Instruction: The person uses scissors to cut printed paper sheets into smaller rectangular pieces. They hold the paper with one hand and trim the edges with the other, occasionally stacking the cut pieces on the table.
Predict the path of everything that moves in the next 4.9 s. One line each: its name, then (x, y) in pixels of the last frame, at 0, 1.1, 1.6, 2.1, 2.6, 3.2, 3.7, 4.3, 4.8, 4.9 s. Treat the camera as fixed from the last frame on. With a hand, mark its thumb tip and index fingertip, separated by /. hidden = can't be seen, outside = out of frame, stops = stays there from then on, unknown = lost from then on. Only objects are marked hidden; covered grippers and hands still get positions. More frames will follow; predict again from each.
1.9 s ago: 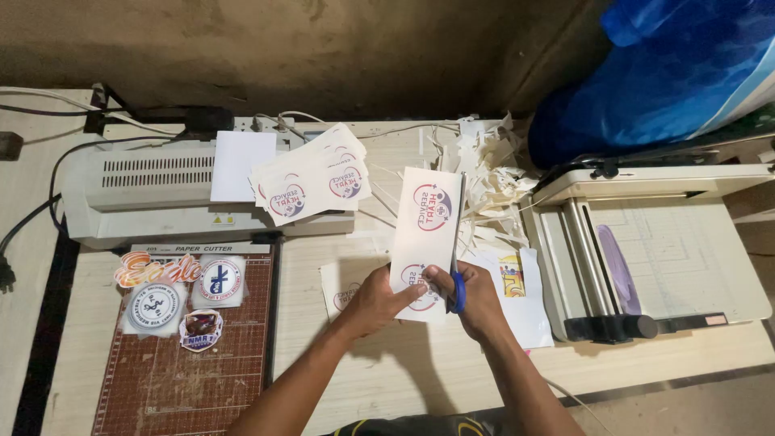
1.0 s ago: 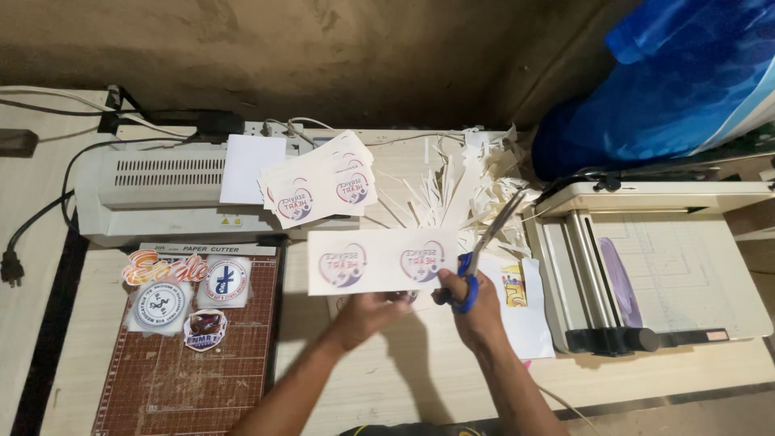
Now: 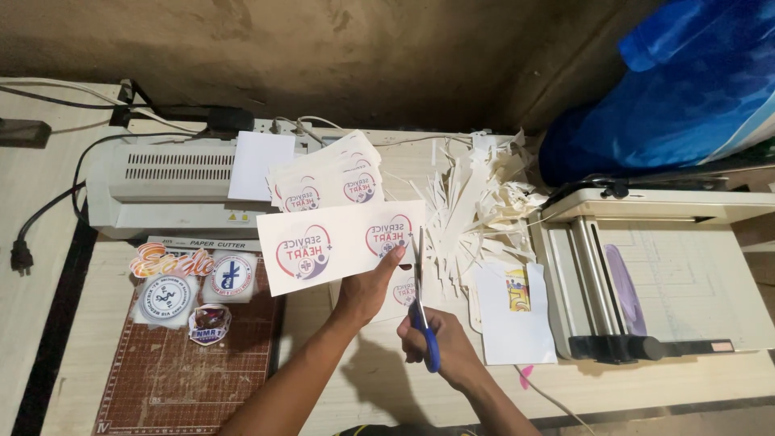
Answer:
blue-handled scissors: (419, 303) (451, 288) (475, 262) (452, 273) (417, 305) (420, 301) (425, 296) (432, 289) (438, 282) (440, 279)
printed sheet with two heart logos: (341, 246) (387, 245) (413, 242) (405, 210) (389, 189) (394, 191) (396, 200) (407, 213) (415, 229) (417, 230)
left hand: (401, 249)/(396, 233) (436, 262)/(432, 251) (419, 291)/(430, 269) (403, 261)/(401, 241) (395, 245)/(392, 226) (400, 246)/(397, 225) (405, 257)/(402, 242) (409, 268)/(409, 249) (415, 284)/(415, 270) (416, 287)/(414, 271)
right hand: (399, 328)/(404, 335) (428, 303)/(437, 320) (446, 290)/(451, 286) (426, 296)/(427, 299) (396, 333)/(402, 338) (398, 324)/(407, 336) (403, 320)/(410, 330) (406, 311)/(414, 322) (413, 302)/(417, 311) (415, 300)/(417, 307)

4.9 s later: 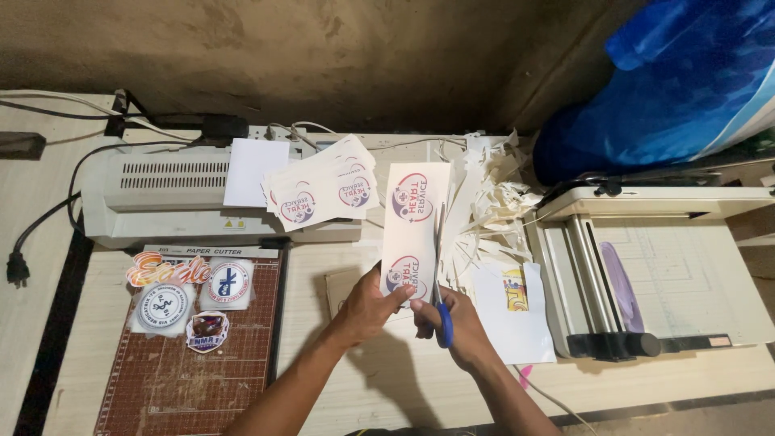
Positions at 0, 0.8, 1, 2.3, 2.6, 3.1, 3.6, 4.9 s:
blue-handled scissors: (437, 281) (447, 269) (455, 261) (500, 242) (480, 252) (460, 259) (418, 306) (451, 286)
printed sheet with two heart logos: (413, 233) (422, 241) (426, 248) (411, 256) (400, 260) (369, 261) (342, 241) (390, 240)
left hand: (413, 289)/(412, 273) (419, 298)/(421, 276) (422, 304)/(425, 280) (360, 258)/(361, 235) (381, 307)/(400, 256) (413, 278)/(405, 261) (397, 248)/(391, 231) (438, 256)/(434, 245)
right hand: (413, 302)/(416, 309) (423, 288)/(419, 293) (429, 280)/(422, 275) (467, 266)/(476, 267) (445, 270)/(452, 269) (422, 281)/(425, 284) (395, 337)/(399, 334) (427, 306)/(432, 319)

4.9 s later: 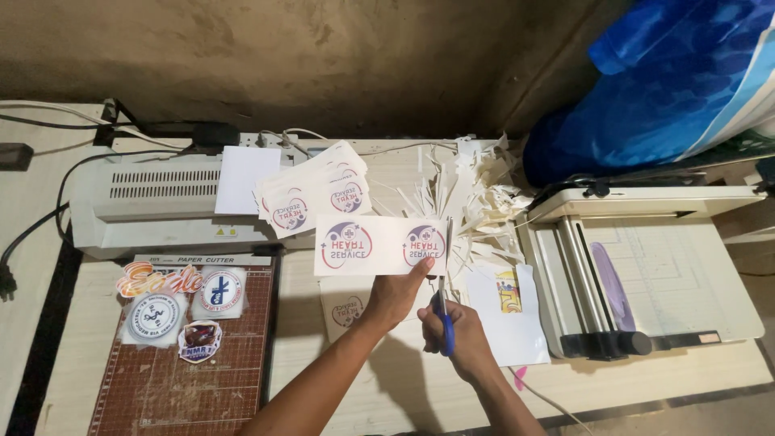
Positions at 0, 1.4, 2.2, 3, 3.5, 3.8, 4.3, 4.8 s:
blue-handled scissors: (443, 291) (463, 270) (447, 294) (443, 296) (448, 301) (443, 302) (438, 285) (403, 314)
printed sheet with two heart logos: (381, 246) (389, 271) (305, 206) stops
printed sheet with two heart logos: (368, 306) (368, 306) (368, 306) (366, 302) (369, 303) (382, 312) (363, 296) (309, 265)
left hand: (430, 261)/(426, 250) (349, 280)/(350, 280) (277, 225)/(281, 223) (356, 335)/(356, 312) (342, 320)/(346, 323) (355, 319)/(359, 306) (403, 327)/(400, 303) (368, 269)/(366, 261)
right hand: (420, 311)/(425, 323) (433, 283)/(433, 289) (430, 314)/(436, 316) (430, 316)/(436, 317) (432, 310)/(433, 320) (425, 315)/(428, 323) (414, 306)/(414, 305) (383, 341)/(386, 340)

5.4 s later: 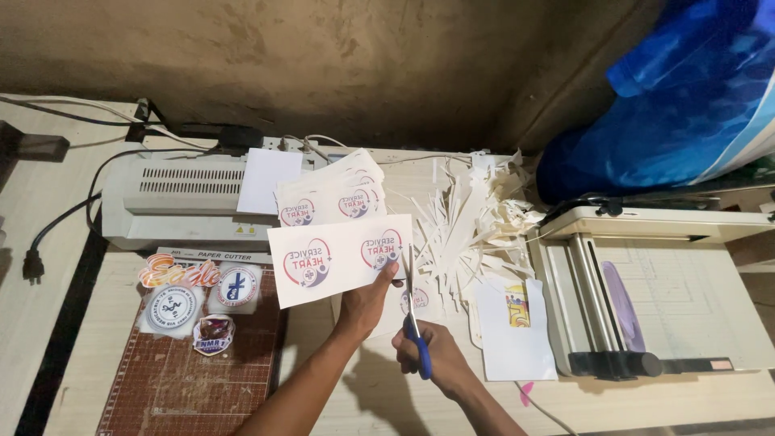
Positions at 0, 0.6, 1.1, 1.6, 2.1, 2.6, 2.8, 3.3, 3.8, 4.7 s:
blue-handled scissors: (413, 315) (422, 308) (441, 298) (465, 297) (482, 279) (475, 276) (462, 287) (424, 315) (426, 313) (438, 300)
printed sheet with two heart logos: (343, 258) (358, 258) (377, 262) (407, 254) (416, 268) (425, 245) (412, 232) (396, 208) (399, 207) (409, 233)
left hand: (394, 265)/(390, 253) (408, 266)/(404, 255) (427, 277)/(423, 267) (452, 275)/(448, 263) (418, 313)/(435, 294) (428, 304)/(426, 288) (417, 286)/(413, 275) (405, 263)/(404, 250) (408, 263)/(406, 249) (417, 282)/(415, 266)
right hand: (395, 339)/(398, 345) (401, 331)/(409, 341) (419, 316)/(428, 330) (443, 312)/(449, 327) (453, 305)/(457, 305) (444, 294)/(448, 298) (438, 304)/(437, 304) (404, 341)/(410, 345) (407, 335)/(414, 347) (416, 321)/(425, 334)

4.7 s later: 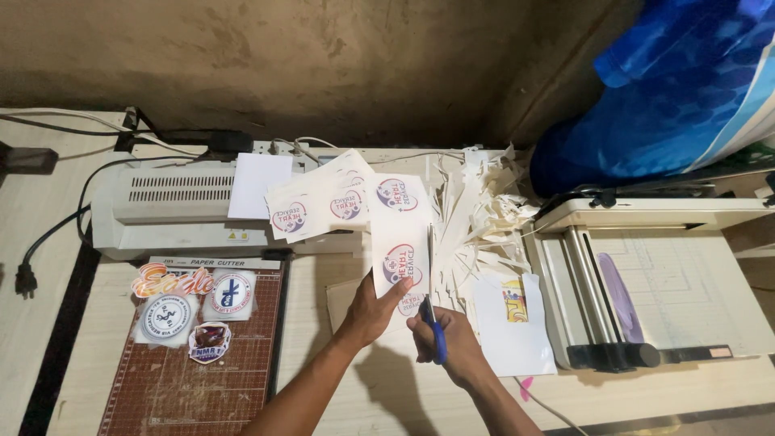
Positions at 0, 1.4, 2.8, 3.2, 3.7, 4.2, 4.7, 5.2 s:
blue-handled scissors: (430, 298) (457, 268) (506, 254) (465, 269) (424, 320) (419, 312) (422, 311) (429, 303)
printed sheet with two heart logos: (400, 233) (427, 258) (418, 272) (376, 275) (352, 263) (349, 258) (354, 258) (364, 265)
left hand: (408, 280)/(407, 265) (426, 314)/(421, 288) (377, 292)/(389, 276) (420, 291)/(413, 272) (399, 267)/(391, 249) (399, 262)/(390, 245) (401, 262)/(396, 246) (410, 272)/(406, 259)
right hand: (408, 319)/(418, 332) (433, 285)/(427, 292) (474, 275)/(476, 273) (432, 288)/(436, 291) (403, 347)/(408, 352) (400, 340)/(406, 345) (401, 336)/(410, 349) (408, 326)/(416, 337)

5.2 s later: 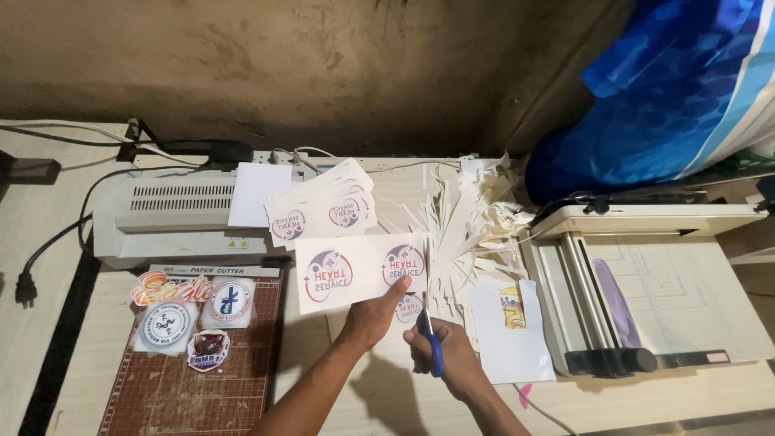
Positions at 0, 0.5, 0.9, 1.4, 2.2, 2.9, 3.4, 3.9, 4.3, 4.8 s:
blue-handled scissors: (426, 309) (435, 307) (468, 288) (461, 279) (413, 323) (417, 321) (419, 306) (420, 305) (429, 296) (428, 293)
printed sheet with two heart logos: (361, 271) (372, 271) (382, 262) (405, 253) (379, 231) (387, 230) (391, 235) (393, 240) (398, 249) (401, 250)
left hand: (406, 278)/(403, 266) (416, 282)/(413, 270) (410, 299)/(415, 280) (413, 296)/(410, 282) (387, 270)/(384, 250) (391, 271)/(390, 247) (396, 283)/(397, 259) (397, 288)/(398, 267) (403, 297)/(404, 279) (403, 300)/(405, 281)
right hand: (406, 332)/(413, 343) (413, 327)/(423, 343) (445, 306)/(438, 309) (431, 296)/(435, 300) (395, 349)/(401, 356) (396, 345)/(406, 356) (400, 328)/(408, 339) (398, 327)/(408, 340) (405, 312)/(402, 324) (404, 314)/(408, 328)

